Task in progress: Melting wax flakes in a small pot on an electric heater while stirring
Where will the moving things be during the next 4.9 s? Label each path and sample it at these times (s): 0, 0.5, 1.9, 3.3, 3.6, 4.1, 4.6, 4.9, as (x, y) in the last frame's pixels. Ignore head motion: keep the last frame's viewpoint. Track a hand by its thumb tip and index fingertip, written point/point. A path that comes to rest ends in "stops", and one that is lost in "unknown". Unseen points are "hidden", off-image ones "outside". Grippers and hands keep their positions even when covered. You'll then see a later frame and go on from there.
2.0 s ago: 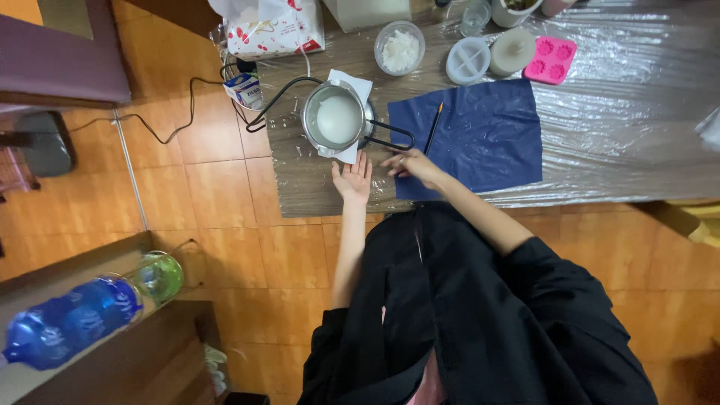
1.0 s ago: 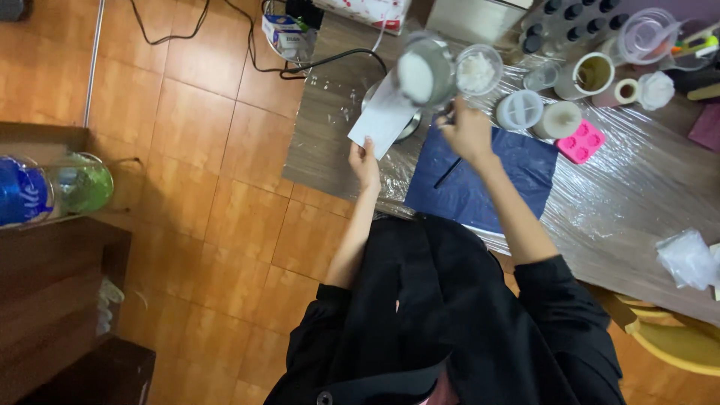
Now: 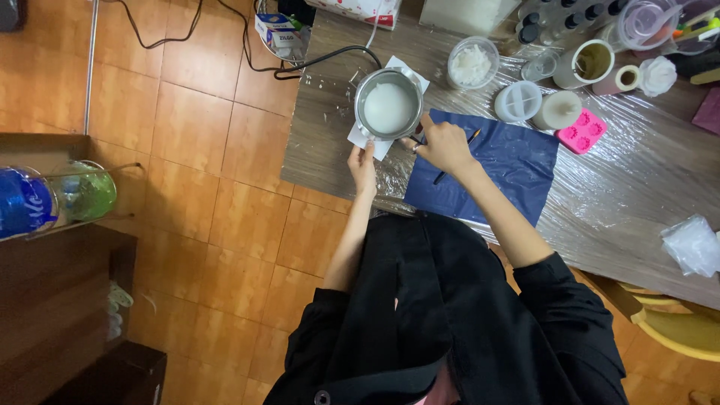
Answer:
left hand: (372, 139)/(365, 131) (371, 141)/(365, 132) (343, 136)/(348, 135) (384, 184)/(374, 187) (382, 184)/(373, 187) (353, 159)/(356, 154) (412, 89)/(397, 48) (422, 95)/(407, 48)

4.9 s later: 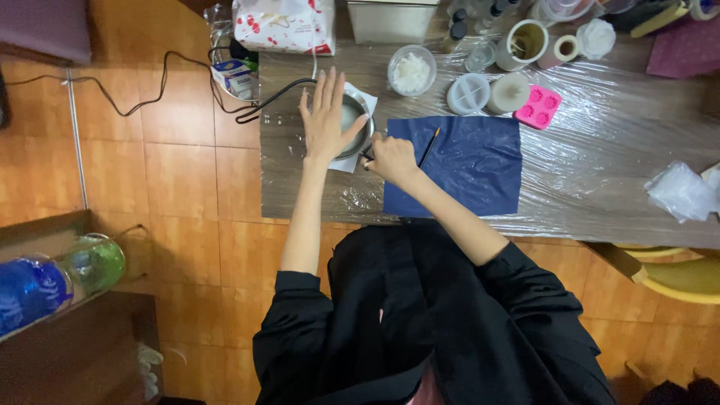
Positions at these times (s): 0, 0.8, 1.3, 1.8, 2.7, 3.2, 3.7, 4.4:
left hand: (368, 113)/(343, 74) (359, 114)/(327, 79) (351, 110)/(331, 77) (353, 110)/(342, 77) (339, 117)/(318, 83) (317, 172)/(308, 157) (327, 177)/(324, 168) (327, 157)/(327, 154)
right hand: (362, 160)/(380, 143) (378, 151)/(384, 126) (372, 156)/(385, 139) (367, 161)/(382, 144) (424, 196)/(425, 170) unknown

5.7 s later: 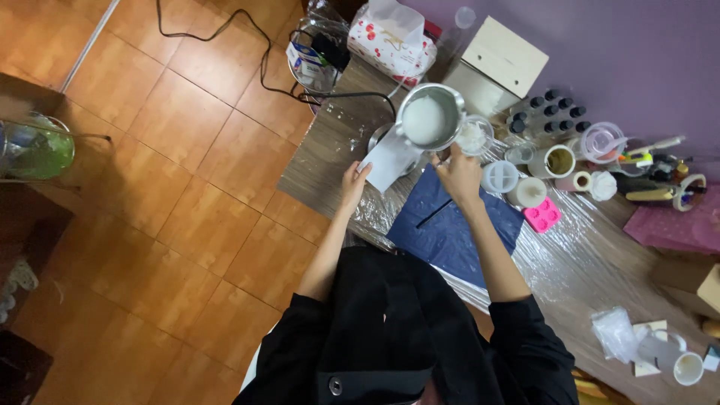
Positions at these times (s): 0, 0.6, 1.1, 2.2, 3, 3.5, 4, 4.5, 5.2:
small steel pot with black handle: (430, 117) (405, 142) (429, 110) (401, 144) (397, 153) (397, 133) (422, 125) (396, 143) (399, 150)
folded white paper tissue: (388, 161) (383, 176) (391, 159) (381, 178) (376, 184) (378, 174) (386, 167) (378, 181) (376, 183)
right hand: (431, 157)/(446, 158) (408, 179)/(427, 179) (426, 145)/(444, 149) (409, 180)/(427, 174) (400, 193)/(418, 185) (400, 173)/(418, 172) (417, 170)/(435, 168) (400, 184)/(416, 182) (404, 188)/(424, 185)

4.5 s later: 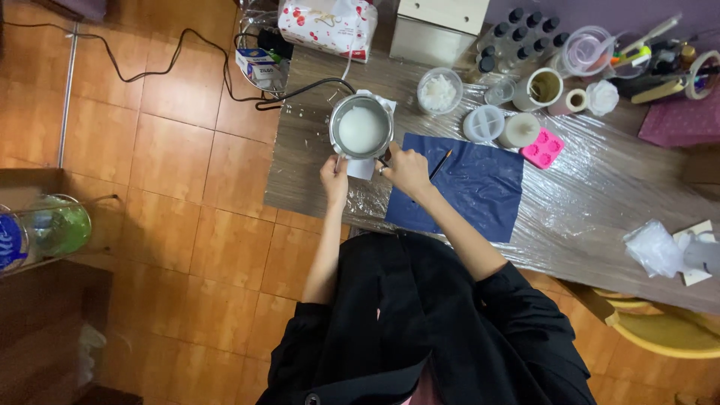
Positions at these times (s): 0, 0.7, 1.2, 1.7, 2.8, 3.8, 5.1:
small steel pot with black handle: (361, 126) (365, 133) (367, 107) (366, 133) (366, 148) (359, 123) (367, 120)
folded white paper tissue: (359, 168) (357, 171) (359, 155) (366, 170) (364, 104) (364, 104) (366, 162)
left hand: (346, 156)/(347, 158) (344, 161)/(346, 158) (350, 161)/(352, 164) (355, 163)/(358, 165) (318, 142)/(344, 128) (327, 145)/(325, 135) (346, 155)/(347, 155)
right hand: (379, 166)/(394, 159) (382, 169)/(401, 161) (384, 150)/(400, 142) (383, 171)/(399, 164) (405, 189)/(409, 174) (376, 158)/(390, 155) (380, 155)/(397, 149)

